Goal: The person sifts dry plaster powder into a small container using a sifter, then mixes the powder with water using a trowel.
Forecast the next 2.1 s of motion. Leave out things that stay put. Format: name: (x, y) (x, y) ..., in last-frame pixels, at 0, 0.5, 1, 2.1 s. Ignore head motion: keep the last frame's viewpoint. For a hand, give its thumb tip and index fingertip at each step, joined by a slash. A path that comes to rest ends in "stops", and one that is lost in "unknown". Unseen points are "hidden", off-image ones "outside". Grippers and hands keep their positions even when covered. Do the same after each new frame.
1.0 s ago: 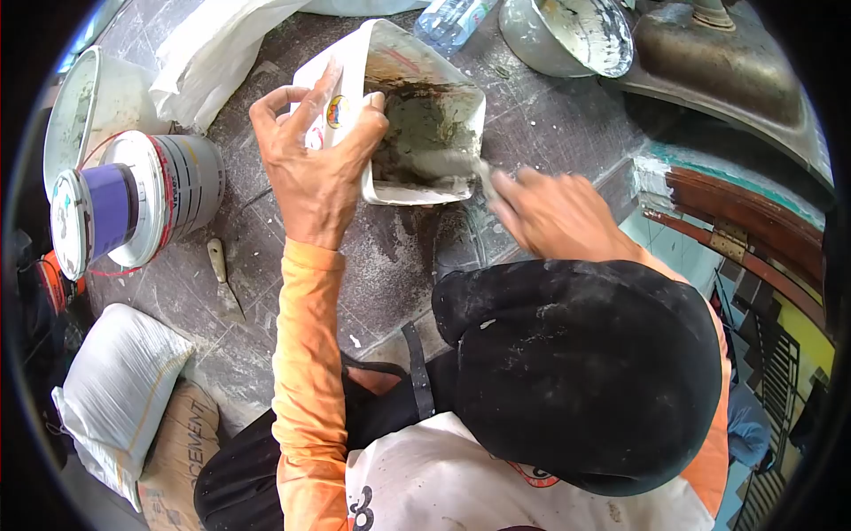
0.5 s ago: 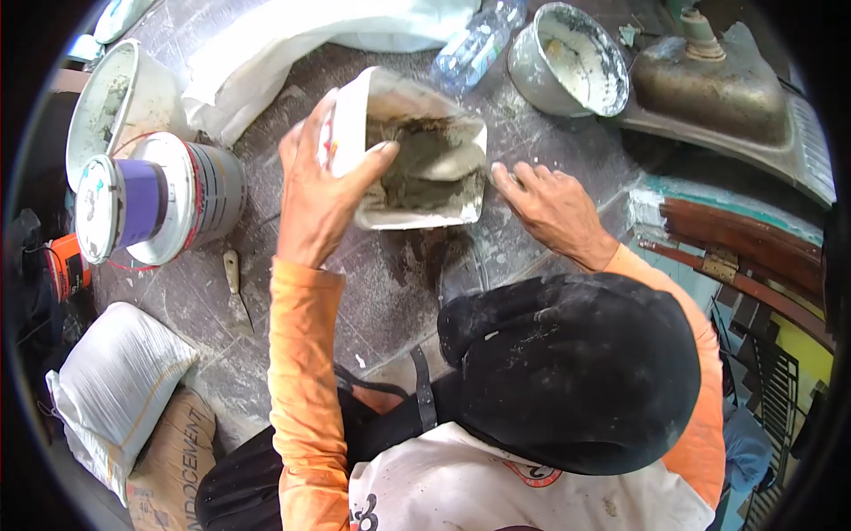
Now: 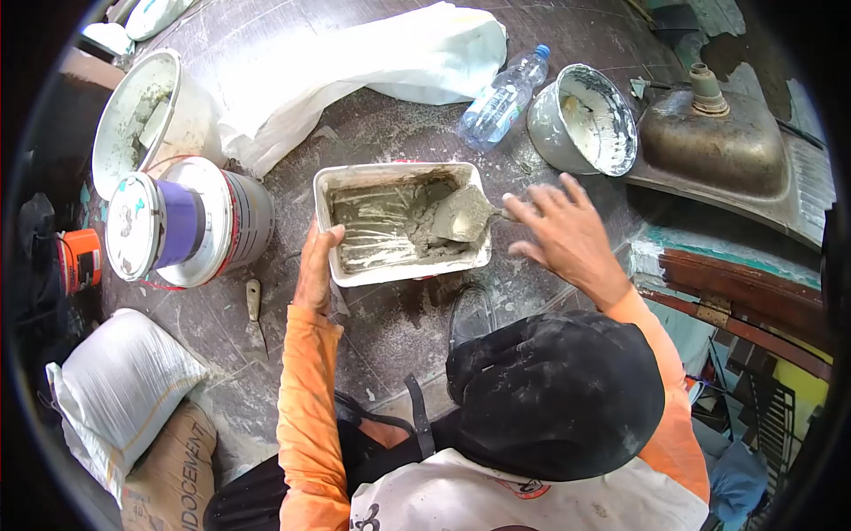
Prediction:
white rectangular plastic tub: (402, 223) (401, 215) (419, 212) (433, 210)
metal trowel with wooden handle: (476, 214) (485, 229) (585, 242) (512, 204)
left hand: (338, 232)/(336, 202) (329, 217)/(339, 210) (354, 211)/(353, 192) (390, 212)/(362, 181)
right hand: (528, 228)/(519, 199) (527, 247)/(531, 229) (603, 269)/(609, 243) (562, 221)/(550, 195)

